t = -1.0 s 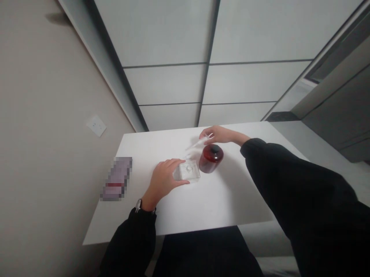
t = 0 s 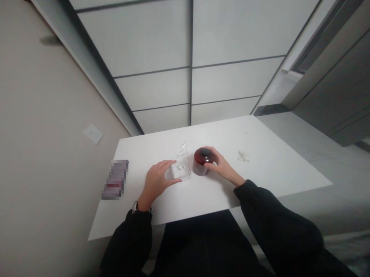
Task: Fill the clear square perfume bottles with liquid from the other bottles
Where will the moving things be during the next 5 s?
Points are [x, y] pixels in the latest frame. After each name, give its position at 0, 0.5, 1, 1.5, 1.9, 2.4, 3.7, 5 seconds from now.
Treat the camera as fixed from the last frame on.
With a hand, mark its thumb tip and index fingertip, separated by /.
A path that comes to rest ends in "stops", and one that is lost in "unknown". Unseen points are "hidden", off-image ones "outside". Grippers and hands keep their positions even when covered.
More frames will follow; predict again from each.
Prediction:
round dark red bottle: [202, 162] [206, 170] [208, 175] [208, 175] [206, 176] [207, 173] [209, 184] [199, 189]
small black bottle cap: [205, 152] [205, 152] [206, 165] [208, 164] [207, 162] [200, 139] [204, 149] [204, 149]
clear square perfume bottle: hidden hidden hidden hidden hidden [165, 178] [165, 178] [171, 193]
left hand: [181, 179]/[175, 162] [198, 176]/[200, 159] [214, 168]/[223, 165] [212, 170]/[215, 162] [216, 169]/[213, 164] [207, 144]/[206, 138] [173, 183]/[163, 158] [175, 208]/[165, 176]
right hand: [202, 164]/[200, 150] [212, 175]/[205, 158] [212, 177]/[203, 160] [212, 178]/[204, 159] [212, 178]/[203, 161] [211, 180]/[204, 160] [212, 195]/[206, 173] [221, 185]/[207, 172]

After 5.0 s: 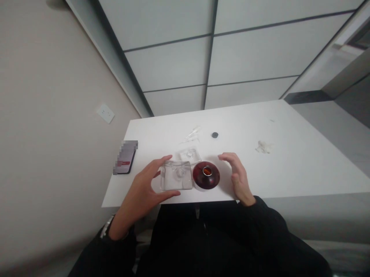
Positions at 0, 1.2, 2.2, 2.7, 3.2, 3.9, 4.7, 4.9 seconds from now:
clear square perfume bottle: [176, 176] [180, 170] [182, 169] stops
left hand: [179, 191]/[171, 158] [187, 183]/[184, 152] [189, 182]/[190, 150] [189, 181]/[191, 149] [188, 182]/[192, 150] [190, 183]/[193, 150] stops
right hand: [234, 173]/[218, 159] [229, 161]/[224, 169] stops

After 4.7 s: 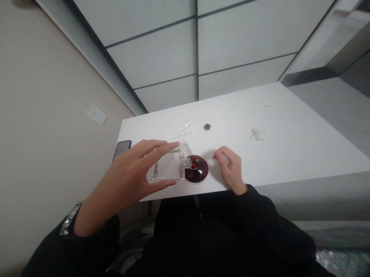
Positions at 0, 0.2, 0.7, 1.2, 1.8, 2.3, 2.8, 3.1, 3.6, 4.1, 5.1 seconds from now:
clear square perfume bottle: [166, 164] [166, 164] [166, 164] [167, 164] [166, 164] [166, 164] [167, 164] [168, 164] [168, 163] [170, 163] [174, 161]
left hand: [176, 180]/[178, 146] [176, 179]/[177, 145] [175, 177]/[179, 144] [176, 177]/[178, 146] [178, 176]/[177, 146] [178, 177]/[178, 146] [178, 175]/[179, 146] [178, 174]/[179, 146] [177, 173]/[182, 147] [178, 173]/[184, 147] [173, 171]/[188, 147]

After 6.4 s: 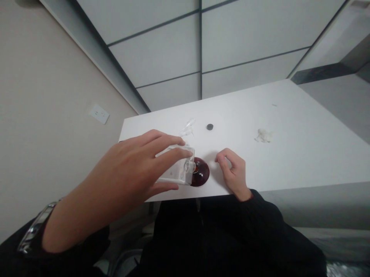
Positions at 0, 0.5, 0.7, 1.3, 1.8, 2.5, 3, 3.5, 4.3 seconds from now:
clear square perfume bottle: [176, 165] [178, 165] [179, 166] [182, 164] [186, 164] [191, 163] [196, 161] [202, 161] [196, 163]
left hand: [177, 181]/[187, 157] [175, 182]/[192, 160] [178, 181]/[192, 160] [183, 178]/[195, 164] [186, 181]/[198, 167] [197, 182]/[202, 166] [202, 181]/[207, 169] [209, 178]/[217, 164] [204, 179]/[208, 162]

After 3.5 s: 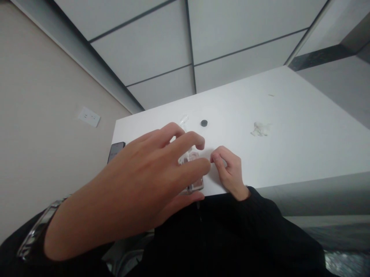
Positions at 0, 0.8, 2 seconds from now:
clear square perfume bottle: [190, 168] [182, 170] [177, 172]
left hand: [197, 186]/[206, 170] [192, 187]/[195, 168] [182, 193]/[189, 174]

